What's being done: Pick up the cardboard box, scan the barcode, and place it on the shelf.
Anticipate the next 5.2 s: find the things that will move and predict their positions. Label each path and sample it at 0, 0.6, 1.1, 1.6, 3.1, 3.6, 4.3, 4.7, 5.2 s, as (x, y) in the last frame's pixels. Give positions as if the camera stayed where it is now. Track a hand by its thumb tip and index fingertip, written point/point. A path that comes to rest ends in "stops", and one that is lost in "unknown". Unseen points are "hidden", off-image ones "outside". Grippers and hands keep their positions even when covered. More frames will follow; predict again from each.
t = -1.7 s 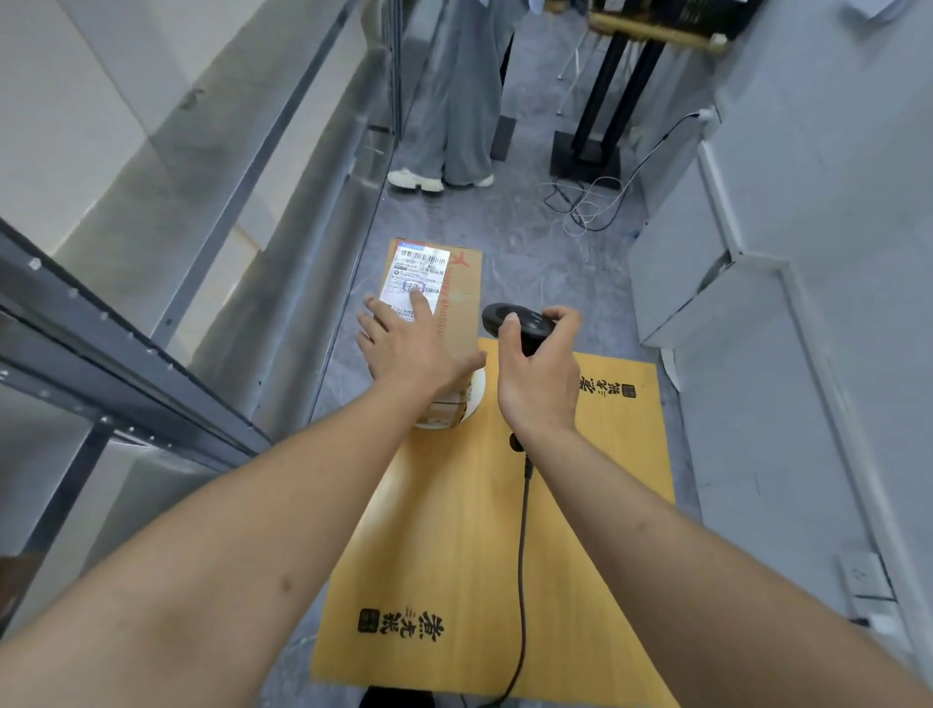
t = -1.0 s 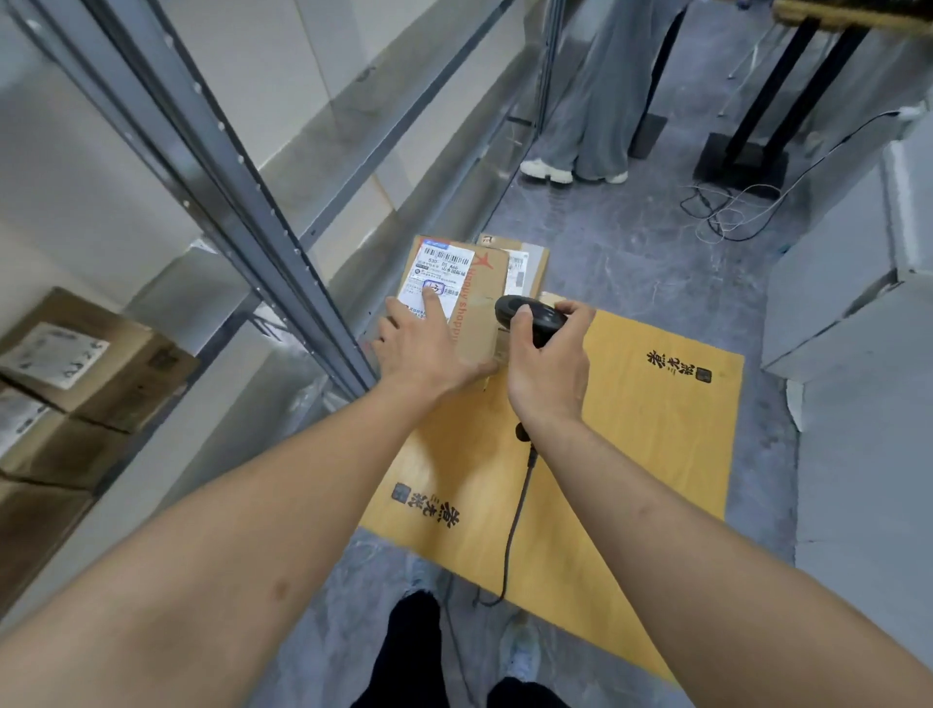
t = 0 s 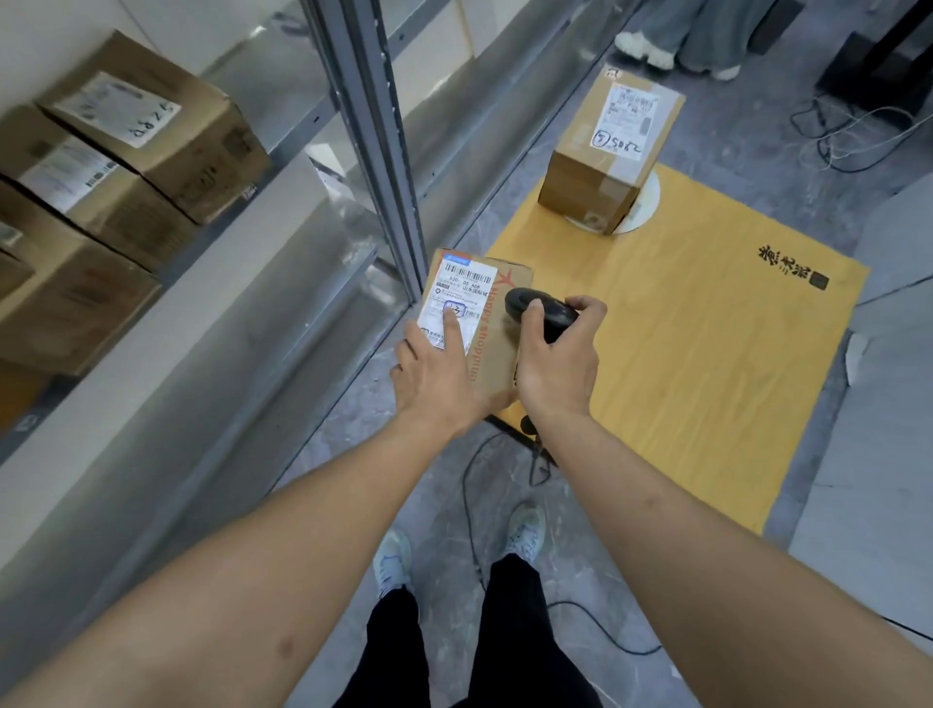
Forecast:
cardboard box with red print: (475, 324) (484, 336) (458, 319) (379, 256) (35, 135) (1, 130) (9, 140) stops
black corded barcode scanner: (541, 311) (535, 314) (503, 294) (389, 212) outside outside outside outside (642, 3)
left hand: (521, 388)/(442, 310) (466, 364)/(426, 318) (432, 358)/(388, 293) (337, 311)/(270, 221) outside (51, 69)/(11, 30) (7, 74)/outside (133, 79)/(121, 25) (523, 102)/(508, 37)
right hand: (542, 301)/(567, 306) (536, 307)/(560, 307) (503, 283)/(530, 284) (386, 190)/(431, 198) outside outside outside outside outside

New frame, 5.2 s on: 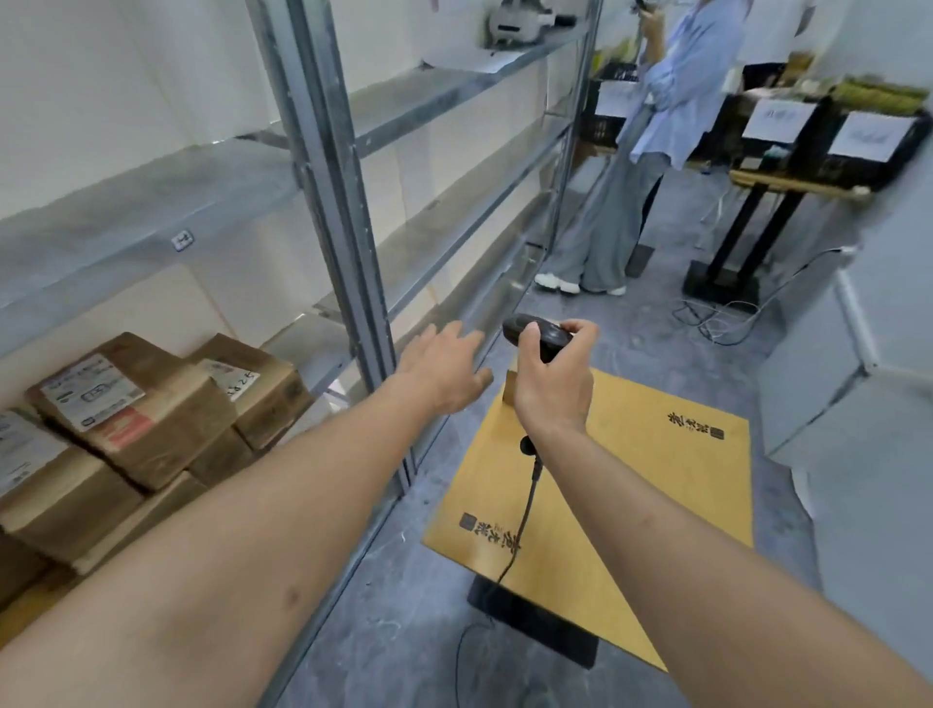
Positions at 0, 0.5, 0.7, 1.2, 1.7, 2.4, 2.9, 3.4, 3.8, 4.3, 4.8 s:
cardboard box with white tape: (510, 388) (510, 388) (510, 388) (550, 350) (550, 342) (487, 320) (338, 327) (260, 327) (243, 327) (233, 330) (215, 328)
black corded barcode scanner: (538, 336) (618, 328) (612, 327) (608, 343) (600, 320) (559, 299) (414, 286) (326, 281) (293, 277) (278, 269) (266, 271)
left hand: (491, 368)/(477, 336) (565, 364)/(544, 344) (568, 366)/(544, 348) (579, 381)/(529, 340) (571, 384)/(520, 326) (540, 362)/(452, 311) (400, 348)/(291, 319) (325, 321)/(214, 328) (296, 307)/(215, 328) (275, 313)/(209, 329) (252, 315)/(220, 302)
right hand: (536, 325)/(556, 331) (621, 319)/(634, 327) (614, 318)/(628, 326) (610, 336)/(622, 343) (601, 314)/(614, 320) (560, 289)/(574, 292) (410, 277)/(430, 276) (322, 271)/(341, 272) (289, 268)/(306, 269) (268, 257)/(285, 259) (257, 268)/(276, 261)

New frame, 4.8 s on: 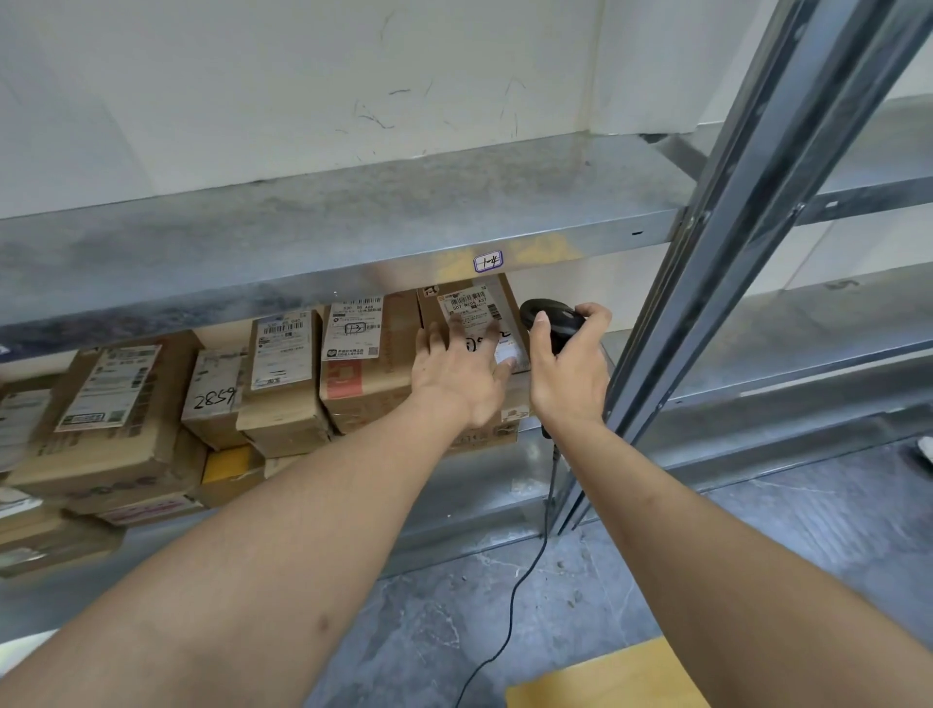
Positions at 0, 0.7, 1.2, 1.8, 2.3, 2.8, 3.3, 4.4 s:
black corded barcode scanner: (554, 321) (548, 338) (424, 409) (95, 624) (183, 683) (286, 582) (336, 517) (358, 490)
left hand: (510, 355)/(495, 317) (490, 369)/(467, 341) (371, 431)/(358, 387) (100, 605)/(115, 542) outside/(145, 637) (254, 616)/(246, 577) (303, 538)/(294, 519) (324, 503)/(319, 486)
right hand: (546, 316)/(574, 313) (537, 331)/(569, 329) (401, 400)/(446, 392) (52, 627)/(145, 593) (153, 690)/(222, 645) (274, 585)/(307, 566) (327, 516)/(351, 506) (348, 471)/(370, 467)

